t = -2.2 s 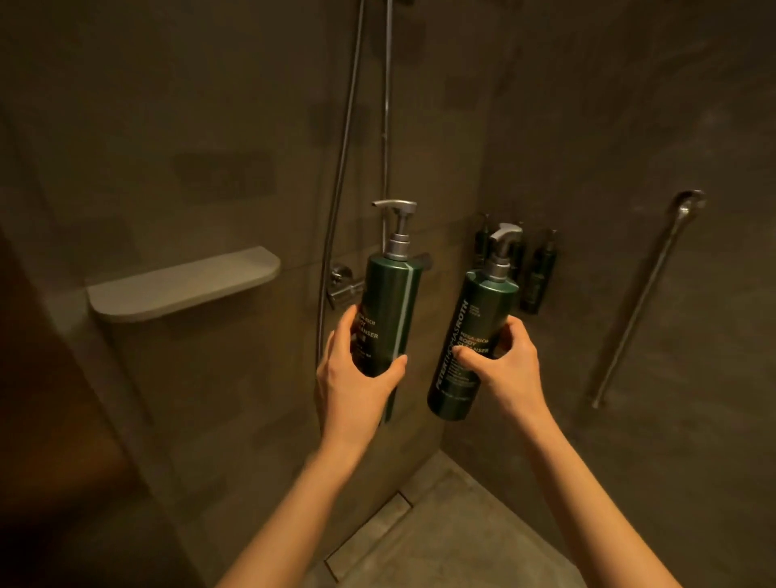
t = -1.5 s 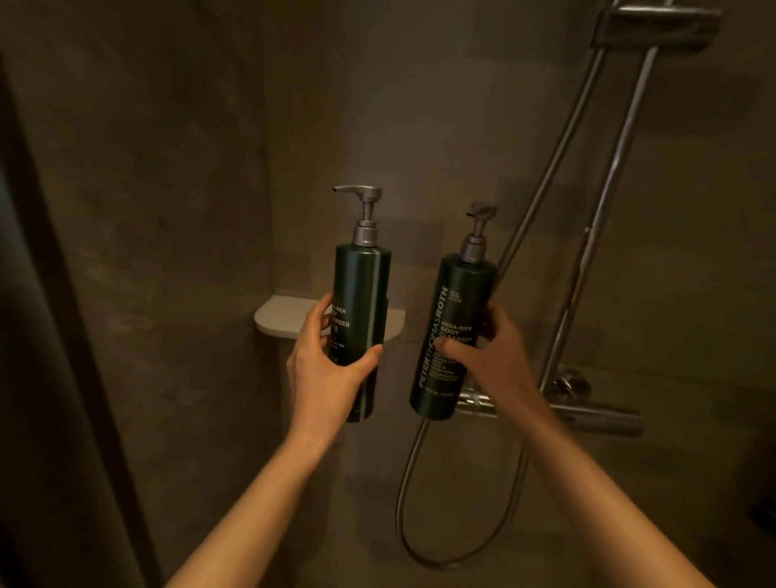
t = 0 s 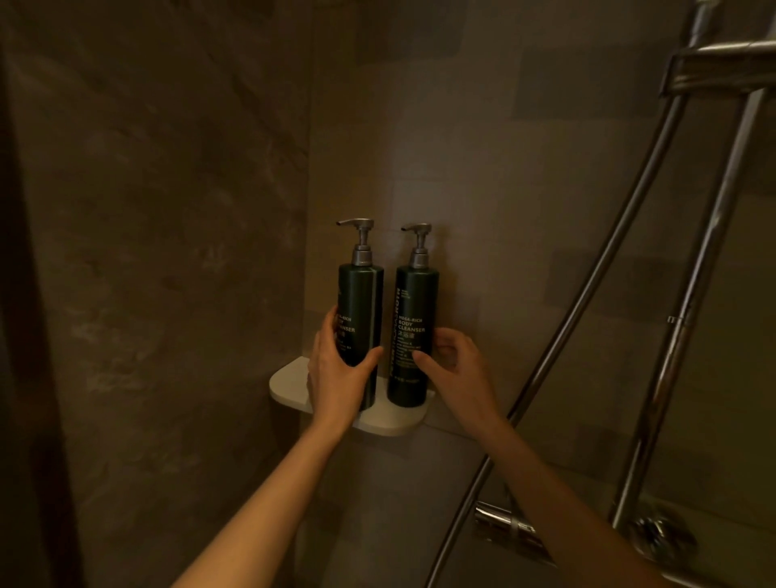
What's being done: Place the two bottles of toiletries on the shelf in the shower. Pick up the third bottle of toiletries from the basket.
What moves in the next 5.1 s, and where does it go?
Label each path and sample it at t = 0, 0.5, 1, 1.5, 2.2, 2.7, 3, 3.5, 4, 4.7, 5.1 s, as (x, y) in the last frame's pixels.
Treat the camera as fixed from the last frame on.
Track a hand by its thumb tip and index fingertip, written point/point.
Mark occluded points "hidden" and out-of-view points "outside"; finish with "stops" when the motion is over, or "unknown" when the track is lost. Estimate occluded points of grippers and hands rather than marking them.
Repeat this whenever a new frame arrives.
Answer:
left hand: (383, 350)/(341, 305) (360, 396)/(342, 357) outside outside unknown
right hand: (416, 352)/(431, 330) (442, 395)/(444, 366) outside outside outside outside outside outside unknown

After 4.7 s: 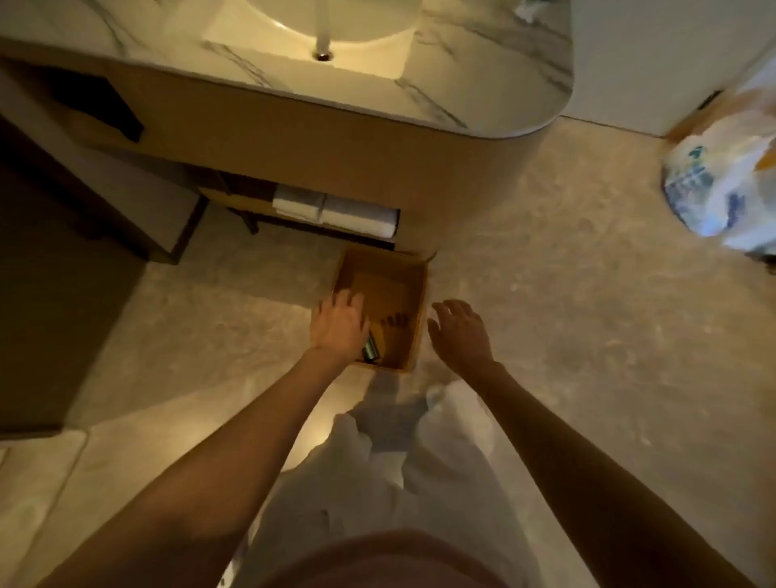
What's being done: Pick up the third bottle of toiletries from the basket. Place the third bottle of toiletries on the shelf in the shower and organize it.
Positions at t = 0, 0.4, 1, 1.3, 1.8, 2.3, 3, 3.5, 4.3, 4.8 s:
dark green shampoo pump bottle: (370, 347) (370, 347) (370, 347) (370, 347) (367, 335) (346, 293) (276, 139) outside hidden hidden
left hand: (366, 316)/(358, 297) (362, 310)/(344, 301) (348, 344)/(336, 338) (353, 352)/(344, 342) (348, 353)/(339, 348) (329, 314)/(322, 314) (273, 268)/(297, 246) outside outside unknown
right hand: (432, 318)/(436, 307) (428, 272)/(422, 263) (383, 328)/(377, 321) (367, 341)/(364, 328) (359, 340)/(369, 335) (347, 306)/(342, 289) (281, 185)/(268, 115) outside unknown

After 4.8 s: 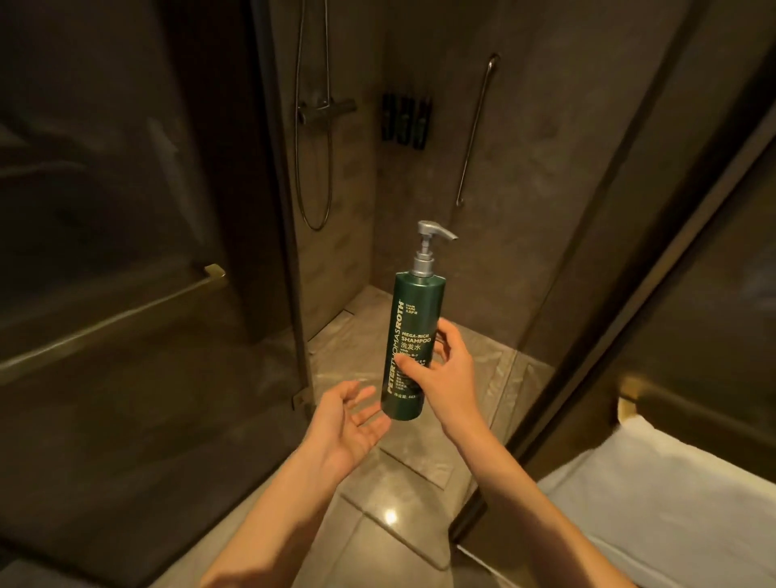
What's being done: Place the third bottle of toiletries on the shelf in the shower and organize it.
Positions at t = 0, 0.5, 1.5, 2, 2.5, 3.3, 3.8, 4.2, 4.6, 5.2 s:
dark green pump bottle: hidden hidden (241, 25) (241, 25) (241, 25) (241, 25) (241, 25) (243, 28) (228, 32) (223, 29)
dark green shampoo pump bottle: (412, 338) (412, 227) (396, 97) (347, 78) (296, 39) outside (217, 17) (204, 30) (199, 28) (199, 26)
left hand: (361, 385)/(378, 389) (376, 260)/(387, 270) (375, 129)/(379, 136) (337, 110)/(340, 111) (295, 77)/(294, 79) (256, 32)/(251, 1) (235, 43)/(205, 19) (222, 53)/(193, 33) (217, 53)/(188, 31) (217, 51)/(189, 26)
right hand: (393, 361)/(421, 320) (400, 236)/(422, 219) (390, 104)/(399, 90) (345, 90)/(345, 70) (300, 51)/(287, 26) (245, 12)/outside (258, 19)/outside (249, 41)/(247, 10) (234, 42)/(229, 17) (229, 45)/(231, 20)

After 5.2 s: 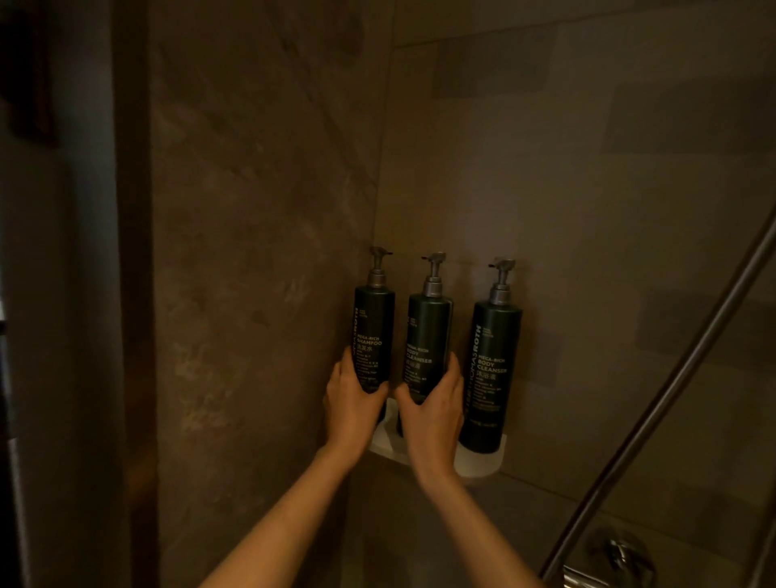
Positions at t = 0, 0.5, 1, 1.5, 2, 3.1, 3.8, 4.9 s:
left hand: (389, 381)/(363, 342) (395, 379)/(363, 337) (389, 375)/(368, 337) (392, 376)/(367, 332) (388, 376)/(363, 331) (433, 376)/(399, 328) stops
right hand: (399, 382)/(452, 349) (398, 380)/(452, 350) (400, 377)/(452, 347) (406, 371)/(452, 347) (405, 369)/(447, 348) (469, 373)/(530, 338) (456, 384)/(502, 357) (451, 380)/(495, 358)

